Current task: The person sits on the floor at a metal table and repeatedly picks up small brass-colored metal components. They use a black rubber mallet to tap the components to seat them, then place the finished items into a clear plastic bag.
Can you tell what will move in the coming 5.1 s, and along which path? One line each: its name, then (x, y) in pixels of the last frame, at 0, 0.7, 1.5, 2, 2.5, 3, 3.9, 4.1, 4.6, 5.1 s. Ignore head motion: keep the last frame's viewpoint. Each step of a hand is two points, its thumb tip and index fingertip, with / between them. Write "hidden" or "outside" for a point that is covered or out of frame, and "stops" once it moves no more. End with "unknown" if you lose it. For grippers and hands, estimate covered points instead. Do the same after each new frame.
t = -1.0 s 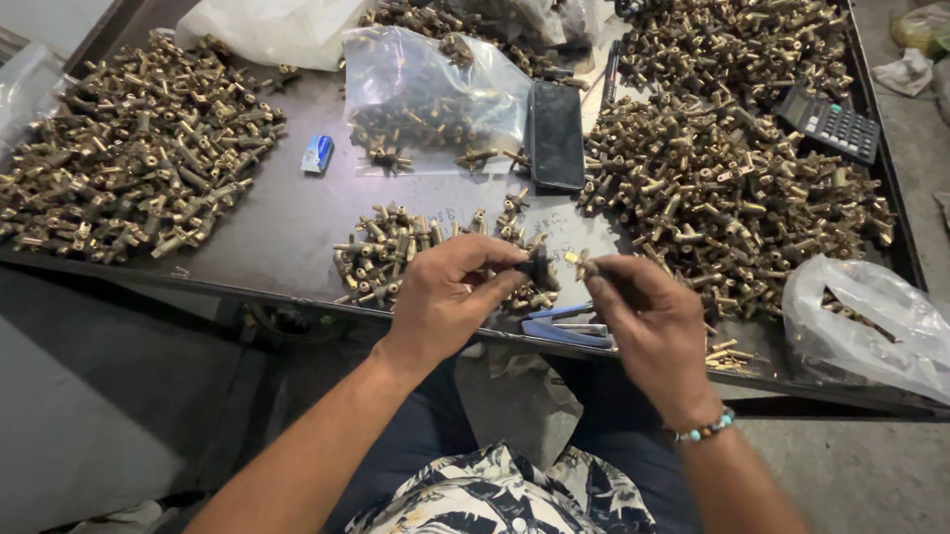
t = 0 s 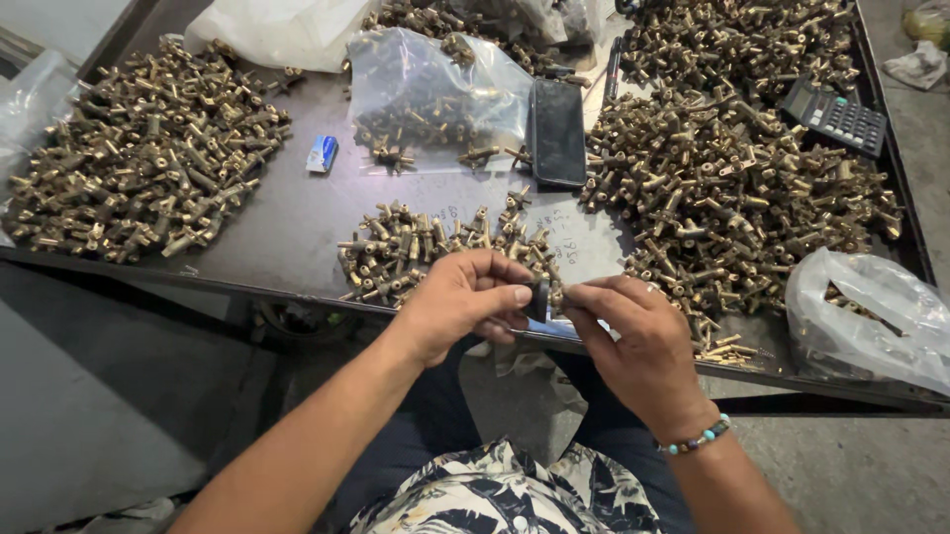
black round tool: (537, 298) (527, 278) (516, 268) (522, 273) (565, 282) (558, 308) (547, 278) (549, 275) (566, 272) (498, 221)
small brass component: (560, 300) (592, 283) hidden hidden hidden hidden hidden hidden hidden hidden
small brass component: hidden hidden hidden (682, 251) (597, 297) (579, 311) (561, 277) (563, 275) (573, 273) (573, 229)
left hand: (524, 294)/(529, 281) (512, 290)/(514, 273) (502, 279)/(499, 263) (508, 283)/(505, 264) (546, 293)/(551, 270) (543, 299)/(548, 286) (526, 292)/(530, 271) (529, 291)/(532, 269) (544, 290)/(550, 269) (489, 240)/(481, 221)
right hand: (572, 311)/(570, 293) (606, 283)/(593, 278) (658, 270)/(675, 256) (674, 251)/(691, 241) (601, 316)/(597, 302) (586, 331)/(584, 301) (574, 272)/(566, 289) (575, 273)/(563, 286) (582, 269)/(573, 279) (577, 229)/(568, 233)

